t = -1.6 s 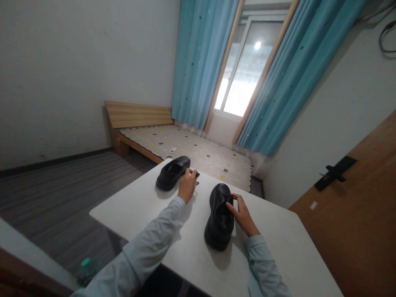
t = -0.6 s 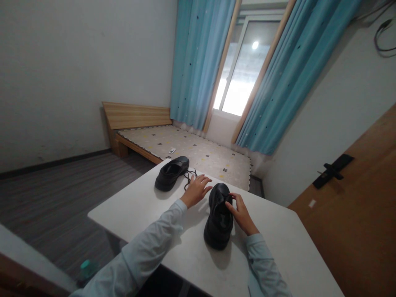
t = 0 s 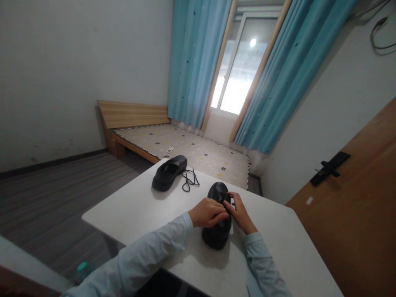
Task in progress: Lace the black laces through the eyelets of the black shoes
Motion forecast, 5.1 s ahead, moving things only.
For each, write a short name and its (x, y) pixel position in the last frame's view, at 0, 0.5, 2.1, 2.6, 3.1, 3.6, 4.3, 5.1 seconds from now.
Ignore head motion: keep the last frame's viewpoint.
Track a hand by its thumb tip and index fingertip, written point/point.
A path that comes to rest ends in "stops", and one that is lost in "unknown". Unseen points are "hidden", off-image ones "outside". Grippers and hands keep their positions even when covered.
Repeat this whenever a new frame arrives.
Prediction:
left hand: (227, 216)/(227, 219) (225, 219)/(221, 224) (228, 220)/(226, 217) (228, 220)/(225, 217) (229, 217)/(225, 216) (229, 219)/(226, 217) (228, 222)/(225, 219) (225, 213)/(226, 209)

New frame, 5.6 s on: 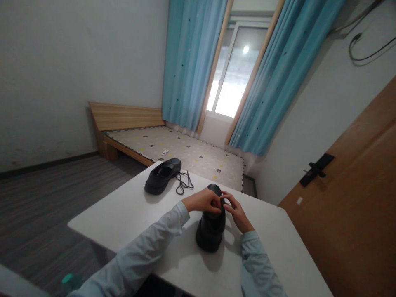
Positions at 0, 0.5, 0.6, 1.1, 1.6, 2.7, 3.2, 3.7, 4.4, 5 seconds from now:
dark gray insole: hidden hidden hidden (215, 211) (219, 209) (203, 224) (197, 224) (190, 229) (187, 214) (188, 178)
left hand: (219, 212)/(218, 210) (217, 220)/(217, 207) (215, 219)/(216, 207) (220, 209)/(223, 210) (215, 212)/(217, 214) (183, 229)/(190, 232) (172, 230)/(174, 230) (203, 216)/(199, 211) (187, 200)/(190, 204) (183, 178)/(191, 174)
right hand: (224, 205)/(221, 199) (219, 209)/(219, 206) (219, 209)/(219, 206) (216, 216)/(217, 195) (222, 222)/(217, 200) (220, 215)/(216, 200) (218, 215)/(216, 201) (217, 215)/(216, 201) (223, 209)/(216, 197) (222, 210)/(215, 197)

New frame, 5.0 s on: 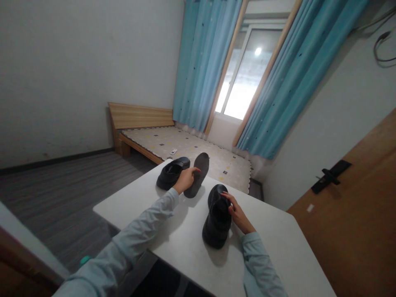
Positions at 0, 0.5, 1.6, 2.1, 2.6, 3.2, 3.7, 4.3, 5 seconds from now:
black leather shoe: (217, 216) (217, 217) (220, 210) (220, 214) (211, 208) (196, 179) (190, 180) (188, 178) (185, 178)
dark gray insole: (197, 175) (190, 179) (190, 183) stops
left hand: (192, 176)/(200, 172) (194, 190)/(191, 185) (225, 247)/(224, 226) (221, 246)/(220, 231) (204, 215)/(208, 211) (190, 189)/(193, 184) (183, 189)/(189, 180) (180, 186)/(186, 178) (221, 217)/(230, 210)
right hand: (229, 207)/(222, 195) (229, 206)/(222, 195) (228, 201)/(222, 195) (234, 202)/(230, 200) (232, 205)/(229, 204) (231, 206)/(229, 205) (231, 206)/(229, 205) (230, 207)/(228, 206) (228, 208)/(223, 205)

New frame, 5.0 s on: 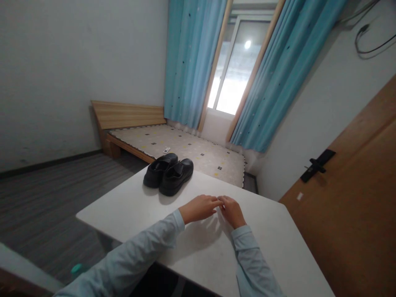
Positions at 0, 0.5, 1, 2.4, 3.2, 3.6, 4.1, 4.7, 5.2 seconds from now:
black leather shoe: (176, 177) (176, 177) (177, 173) (186, 170) (216, 196) (219, 205) (220, 208) stops
dark gray insole: (180, 181) (180, 181) (180, 181) (180, 181) (180, 181) (180, 181) (177, 175) (177, 176) (202, 177)
left hand: (214, 213)/(223, 205) (205, 199)/(206, 198) (185, 179)/(185, 171) (188, 179)/(194, 175) (219, 211)/(220, 212) (222, 220)/(227, 211) (185, 187)/(182, 181) (180, 189)/(177, 180) (199, 191)/(201, 185)
right hand: (221, 203)/(217, 201) (219, 203)/(215, 202) (219, 203)/(215, 202) (223, 199)/(220, 198) (222, 195)/(226, 187) (228, 195)/(226, 189) (233, 195)/(230, 192) stops

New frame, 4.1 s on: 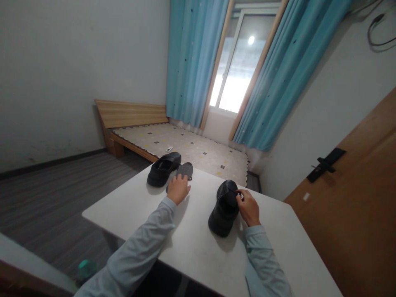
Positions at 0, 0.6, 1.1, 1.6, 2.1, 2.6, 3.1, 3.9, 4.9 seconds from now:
black leather shoe: (225, 208) (225, 208) (225, 208) (225, 208) (229, 210) (232, 213) stops
dark gray insole: (181, 174) (181, 175) (207, 176) (211, 190) (211, 199) (211, 203) stops
black shoelace: hidden hidden (185, 177) (185, 177) (185, 177) (185, 177) (188, 176) (197, 185) (197, 195)
left hand: (189, 187)/(187, 180) (184, 189)/(181, 179) (203, 191)/(206, 184) (208, 201)/(213, 190) (205, 210)/(210, 201) (207, 208)/(206, 202) (193, 186)/(188, 175) (197, 191)/(202, 187) (211, 232)/(213, 229)
right hand: (238, 195)/(236, 192) (237, 195)/(235, 191) (237, 194)/(234, 191) (240, 196)/(236, 192) (245, 196)/(239, 194) stops

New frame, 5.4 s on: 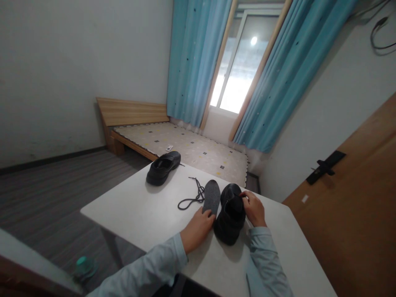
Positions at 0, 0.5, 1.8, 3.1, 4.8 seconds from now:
black leather shoe: (230, 214) (231, 214) (225, 222) (230, 217) (230, 220)
dark gray insole: (213, 201) (217, 199) (235, 251) (233, 256) hidden
right hand: (244, 198)/(240, 197) (244, 198)/(240, 198) (236, 198)/(237, 190) (232, 207)/(232, 188) (241, 200)/(241, 201)

